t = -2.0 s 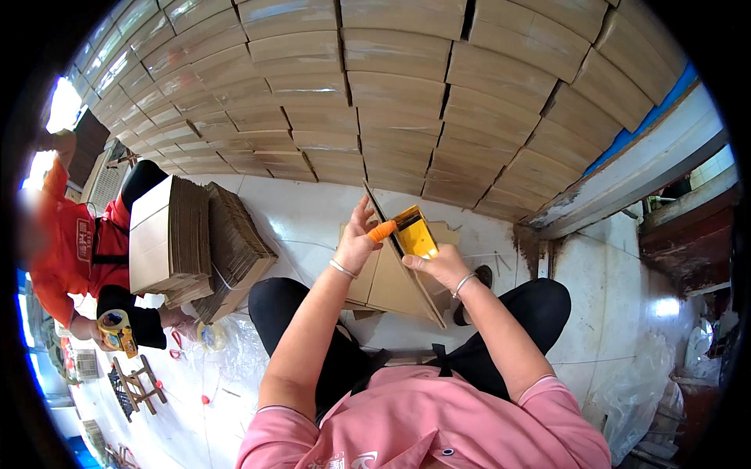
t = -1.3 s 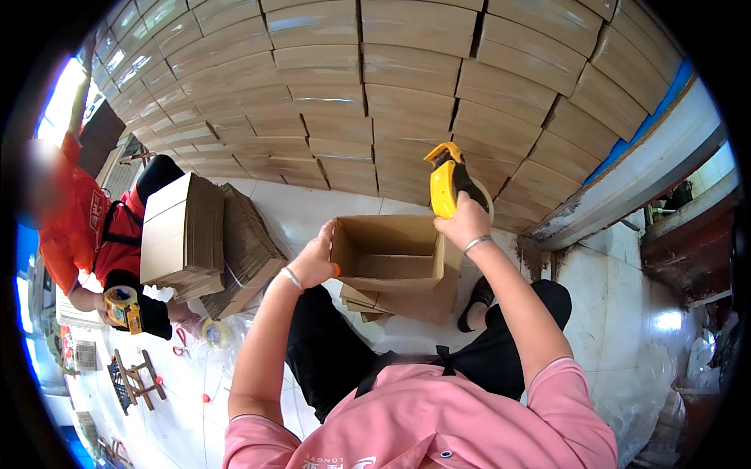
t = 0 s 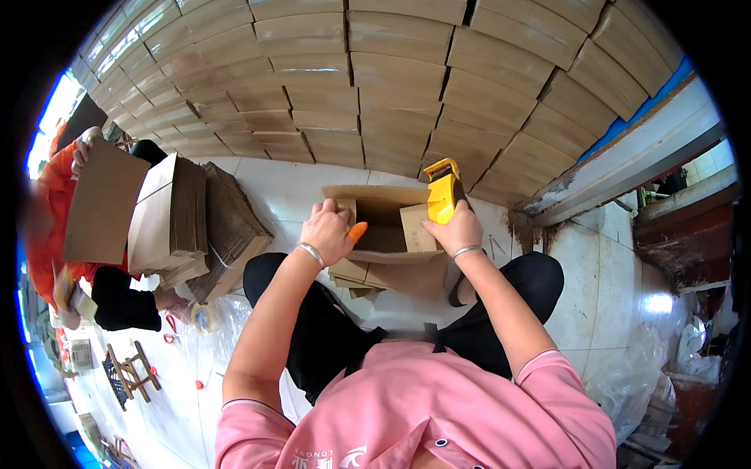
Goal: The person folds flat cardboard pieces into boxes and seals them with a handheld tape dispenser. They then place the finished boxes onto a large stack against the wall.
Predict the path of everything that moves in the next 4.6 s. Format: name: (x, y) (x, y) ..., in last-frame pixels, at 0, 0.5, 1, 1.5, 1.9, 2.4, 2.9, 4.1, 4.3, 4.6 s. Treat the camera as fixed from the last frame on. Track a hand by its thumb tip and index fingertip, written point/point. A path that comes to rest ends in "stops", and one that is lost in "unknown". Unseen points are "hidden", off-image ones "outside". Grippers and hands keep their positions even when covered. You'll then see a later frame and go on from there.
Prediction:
yellow tape dispenser: (444, 192) (442, 191) (439, 170) (457, 186) (439, 165) (390, 214) (392, 217) (387, 227) stops
brown cardboard box: (381, 225) (386, 227) (386, 227) (395, 225) (390, 226) (360, 237) (360, 237) (360, 237) (360, 237) (370, 242)
left hand: (358, 226)/(347, 218) (354, 203)/(338, 176) (361, 207)/(351, 200) (368, 211)/(359, 198) (371, 214)/(361, 201) (319, 206)/(313, 195) (340, 208)/(355, 208) (328, 235)/(332, 234) (349, 263)/(339, 241) (361, 260)/(354, 203)
right hand: (428, 224)/(456, 214) (426, 222)/(452, 211) (457, 184)/(454, 183) (438, 198)/(458, 202) (447, 185)/(448, 188) (416, 219)/(412, 217) (419, 220)/(416, 220) (404, 230)/(410, 228) stops

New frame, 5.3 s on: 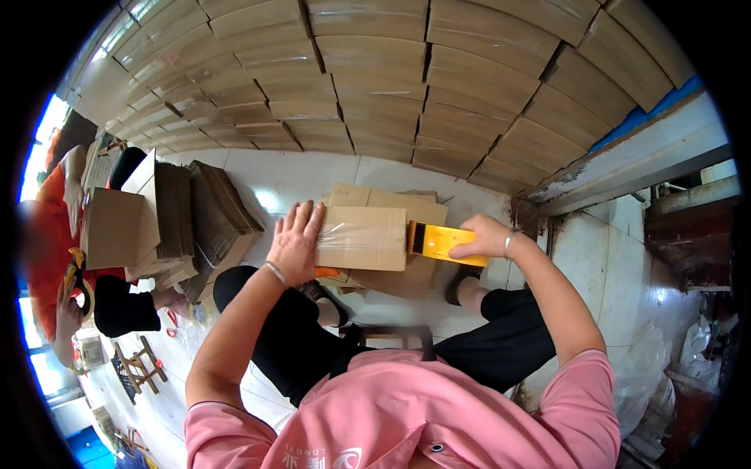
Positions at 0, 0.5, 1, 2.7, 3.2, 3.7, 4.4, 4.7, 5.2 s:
yellow tape dispenser: (446, 243) (436, 234) (560, 221) (513, 313) hidden hidden hidden (524, 311) (524, 311)
brown cardboard box: (358, 238) (379, 241) (382, 250) (470, 204) (347, 179) (378, 174) (412, 224) (442, 219) (405, 190)
left hand: (335, 268)/(322, 203) (383, 273)/(418, 221) (383, 272)/(410, 233) (389, 227)/(396, 176) (270, 185)/(289, 181) (307, 186)/(333, 181) (320, 205)/(346, 195) (325, 211)/(354, 194) (326, 188)/(346, 192)
right hand: (455, 256)/(465, 246) (444, 256)/(452, 253) (566, 220)/(559, 230) (493, 317)/(494, 320) (549, 247)/(553, 239) (466, 270)/(489, 230) (446, 306)/(481, 254) (438, 307)/(495, 259) (484, 287)/(503, 251)

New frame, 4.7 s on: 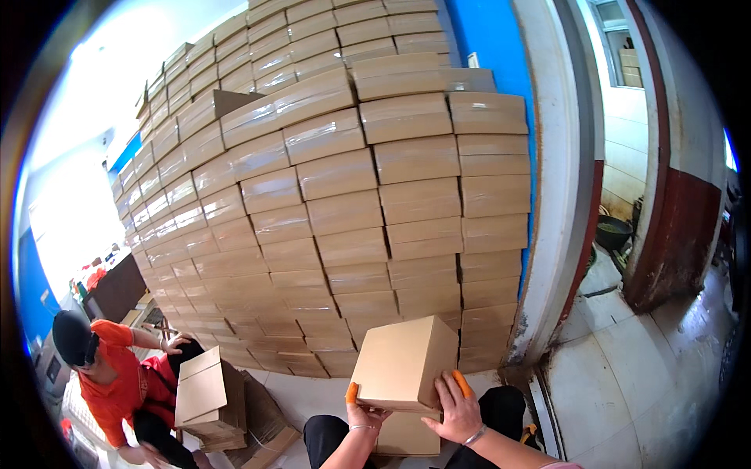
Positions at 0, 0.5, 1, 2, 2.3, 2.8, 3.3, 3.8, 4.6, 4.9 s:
brown cardboard box: (404, 363) (399, 374) (431, 390) (391, 304) (450, 203) (491, 65) (470, 47) (469, 37) (462, 45) (466, 59)
left hand: (354, 384)/(369, 382) (353, 379)/(365, 384) (386, 397)/(398, 402) (330, 307)/(351, 320) (370, 210)/(388, 219) (440, 64)/(430, 69) (444, 73)/(430, 69) (464, 64)/(447, 66) (463, 77)/(439, 65) (464, 82)/(452, 82)
right hand: (425, 419)/(442, 379) (461, 411)/(464, 385) (487, 408)/(484, 399) (432, 285)/(449, 301) (472, 193)/(506, 212) (551, 69)/(562, 97) (513, 28)/(524, 45) (509, 26)/(519, 38) (516, 40)/(529, 50) (521, 58)/(536, 65)

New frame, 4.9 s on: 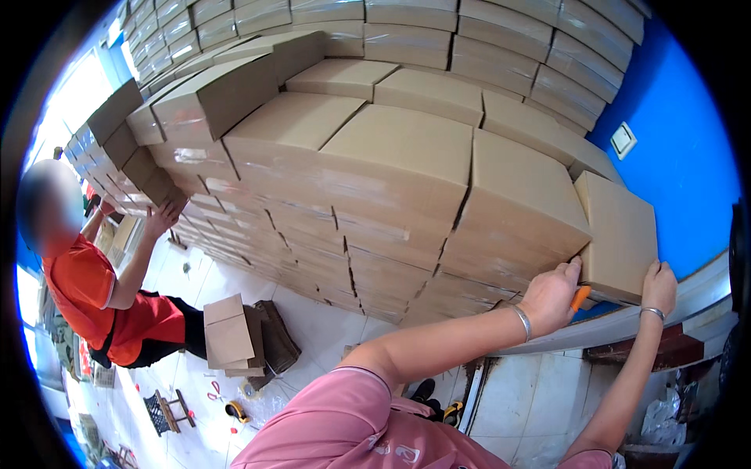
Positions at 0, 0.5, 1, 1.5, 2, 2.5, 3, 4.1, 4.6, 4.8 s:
brown cardboard box: (616, 238) (610, 242) (608, 242) (608, 242) (608, 242) (608, 242) (608, 242) (605, 240) (613, 248) (623, 252)
block of stacked cardboard boxes: (469, 217) (469, 217) (469, 217) (469, 217) (469, 217) (469, 217) (497, 227) (490, 228) (504, 227) (512, 231)
left hand: (577, 299)/(576, 262) (395, 269)/(392, 251) (306, 235)/(298, 226) (345, 254)/(338, 240) (348, 257)/(338, 238) (348, 260)/(334, 241) (348, 255)/(339, 240) (361, 245)/(354, 232) (350, 250)/(350, 240) (351, 248)/(349, 239)
right hand: (657, 259)/(659, 271) (644, 254)/(646, 259) (593, 323)/(591, 319) (566, 317)/(574, 311) (553, 318)/(556, 315) (547, 316)/(564, 315) (547, 314)/(563, 312) (555, 306)/(567, 299) (564, 309)/(573, 306) (569, 319)/(578, 316)

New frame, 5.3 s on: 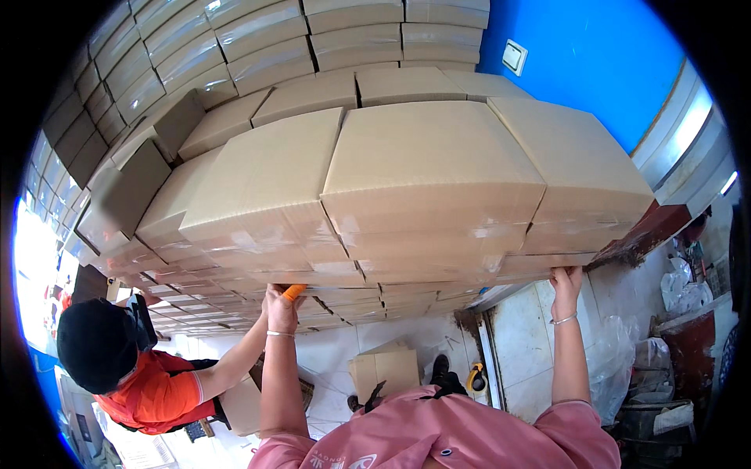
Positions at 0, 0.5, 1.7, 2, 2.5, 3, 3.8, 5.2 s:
brown cardboard box: (575, 170) (604, 183) (693, 196) (707, 160) hidden hidden outside outside
block of stacked cardboard boxes: (422, 211) (428, 211) (465, 174) (461, 119) (463, 118) (388, 17) (394, 1) (414, 32)
left hand: (297, 283)/(291, 271) (296, 278)/(291, 268) (294, 229)/(284, 203) (245, 196)/(238, 177) (227, 184)/(226, 167) (129, 149)/(141, 129) (223, 84)/(222, 78) (345, 255)/(321, 232)
right hand: (557, 262)/(565, 254) (572, 282)/(582, 270) (623, 300)/(628, 289) (635, 268)/(634, 261) (643, 282)/(641, 275) (670, 219)/(659, 207) (561, 75)/(559, 77) (536, 93)/(572, 85)

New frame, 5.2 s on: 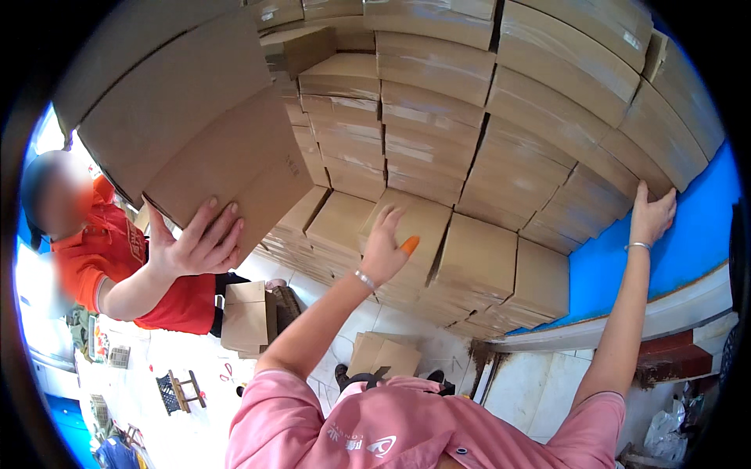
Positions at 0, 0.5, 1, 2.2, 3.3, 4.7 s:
brown cardboard box: (407, 240) (407, 240) (407, 240) (410, 231) (406, 234) (305, 65)
left hand: (413, 237)/(401, 207) (261, 220)/(271, 196) (295, 227)/(304, 209) (388, 248)/(377, 234) (376, 238)/(375, 240) (255, 100)/(266, 97)
right hand: (644, 180)/(676, 189) (501, 157)/(524, 120) (418, 236)/(430, 222) (416, 280)/(424, 244) (411, 264)/(419, 241) (338, 99)/(367, 76)

